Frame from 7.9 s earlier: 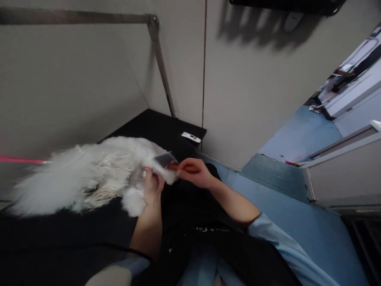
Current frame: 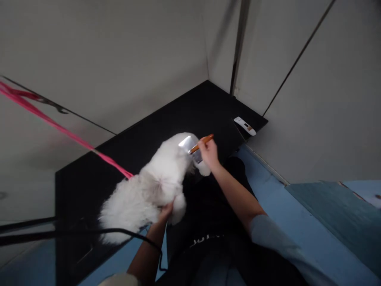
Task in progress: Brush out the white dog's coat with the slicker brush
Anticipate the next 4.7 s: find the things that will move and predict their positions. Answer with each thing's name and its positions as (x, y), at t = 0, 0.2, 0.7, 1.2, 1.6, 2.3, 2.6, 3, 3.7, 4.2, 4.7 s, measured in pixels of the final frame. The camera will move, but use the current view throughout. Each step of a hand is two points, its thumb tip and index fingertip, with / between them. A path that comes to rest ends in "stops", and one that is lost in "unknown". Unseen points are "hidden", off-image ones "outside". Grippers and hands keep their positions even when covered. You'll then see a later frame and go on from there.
slicker brush with wooden handle: (195, 148) (176, 167) (169, 179) (171, 181) (169, 175) (174, 220) (187, 249) (209, 212) (196, 154) (203, 162) (196, 170)
fluffy white dog: hidden hidden (167, 169) (173, 171) (167, 178) (165, 156) (175, 157) (180, 161) (178, 165) stops
pink grooming loop leash: (74, 137) (74, 137) (75, 129) (91, 126) (95, 128) (82, 124) (112, 133) stops
right hand: (190, 150)/(193, 151) (183, 154)/(186, 155) (148, 177)/(150, 177) (151, 173)/(159, 174) (146, 175)/(149, 177) (145, 222)/(143, 210) (179, 233)/(178, 221) (210, 204)/(214, 205) (190, 161)/(192, 161) (198, 164)/(200, 164) (193, 167)/(195, 167)

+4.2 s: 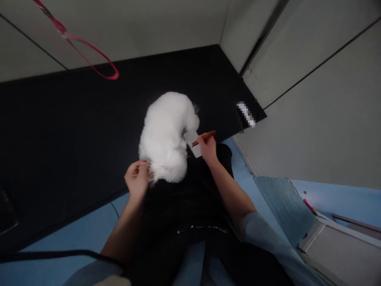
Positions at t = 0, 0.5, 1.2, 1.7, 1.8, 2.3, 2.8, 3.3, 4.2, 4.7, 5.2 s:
slicker brush with wooden handle: (198, 141) (188, 148) (189, 133) (182, 130) (175, 155) (175, 144) (167, 134) (171, 136) (184, 140) (192, 144) (193, 141)
left hand: (144, 163)/(146, 162) (167, 163)/(166, 162) (179, 170)/(166, 167) (184, 171)/(167, 165) (184, 172)/(168, 165) (181, 176)/(182, 167) (183, 176)/(185, 167) (181, 178)/(185, 170) (175, 179)/(169, 169) (184, 166)/(183, 159) (179, 168)/(180, 159)
right hand: (192, 142)/(193, 143) (186, 144)/(188, 145) (185, 139)/(186, 138) (178, 134)/(178, 134) (174, 145)/(175, 143) (173, 142)/(176, 141) (164, 142)/(167, 141) (167, 141)/(170, 140) (183, 141)/(184, 140) (196, 132)/(197, 133) (195, 133)/(196, 135)

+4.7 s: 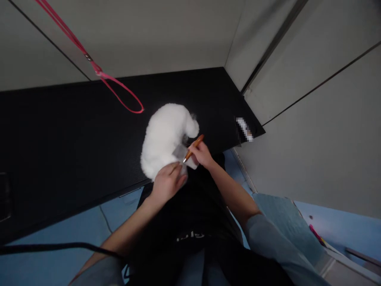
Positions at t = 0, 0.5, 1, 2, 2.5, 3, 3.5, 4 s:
slicker brush with wooden handle: (189, 154) (190, 151) (177, 157) (179, 151) (180, 153) (182, 152) (181, 155) (184, 163)
left hand: (178, 176)/(178, 168) (174, 177)/(176, 169) (160, 192)/(166, 190) unknown
right hand: (193, 143)/(194, 144) (193, 144)/(194, 146) (179, 152)/(181, 152) (177, 156)/(178, 155) (176, 156)/(177, 155) (179, 154)/(180, 153) (177, 157)/(180, 157) (183, 161)/(185, 161)

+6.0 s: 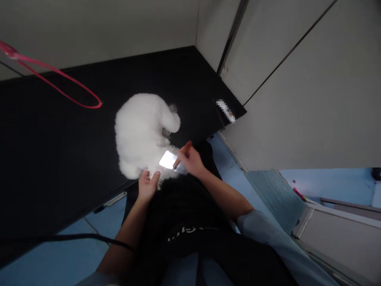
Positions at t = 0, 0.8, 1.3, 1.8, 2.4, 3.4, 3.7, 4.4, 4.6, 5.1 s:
slicker brush with wooden handle: (176, 160) (162, 161) (171, 145) (155, 142) (151, 155) (135, 130) (154, 130) (169, 158) (164, 167) (166, 137)
fluffy white dog: (143, 135) (144, 135) (145, 135) (145, 139) (144, 138) (145, 143) (145, 143) (144, 138) stops
left hand: (162, 171)/(157, 170) (170, 173)/(157, 170) (160, 169)/(162, 170) (167, 168)/(168, 167) (169, 171)/(169, 170) (165, 177)/(163, 171) (164, 177)/(161, 172) unknown
right hand: (182, 150)/(183, 149) (168, 150)/(170, 148) (169, 148)/(171, 146) (154, 147)/(158, 144) (147, 149)/(152, 146) (134, 143)/(137, 139) (148, 142)/(153, 139) (171, 149)/(174, 147) (168, 151)/(169, 149) (163, 145)/(164, 142)

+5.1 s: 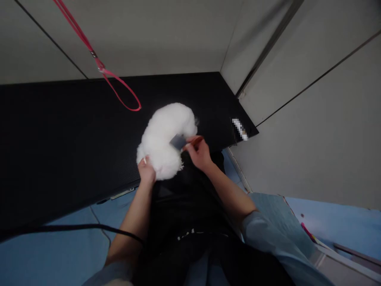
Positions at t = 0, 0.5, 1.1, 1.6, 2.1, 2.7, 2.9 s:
slicker brush with wooden handle: (185, 142) (191, 146) (193, 154) (164, 168) (157, 173) (163, 157) (160, 173)
fluffy white dog: (166, 140) (164, 141) (163, 137) (160, 142) stops
left hand: (150, 153)/(152, 158) (156, 161)/(151, 161) (171, 171)/(174, 164) (148, 190)/(151, 187) (149, 193)/(152, 190) (147, 194)/(150, 194) (142, 191)/(145, 191)
right hand: (182, 149)/(182, 146) (184, 145)/(186, 145) (197, 146)/(198, 147) (172, 155)/(174, 154) (163, 159)/(164, 158) (162, 159)/(164, 158) (165, 162)/(167, 161)

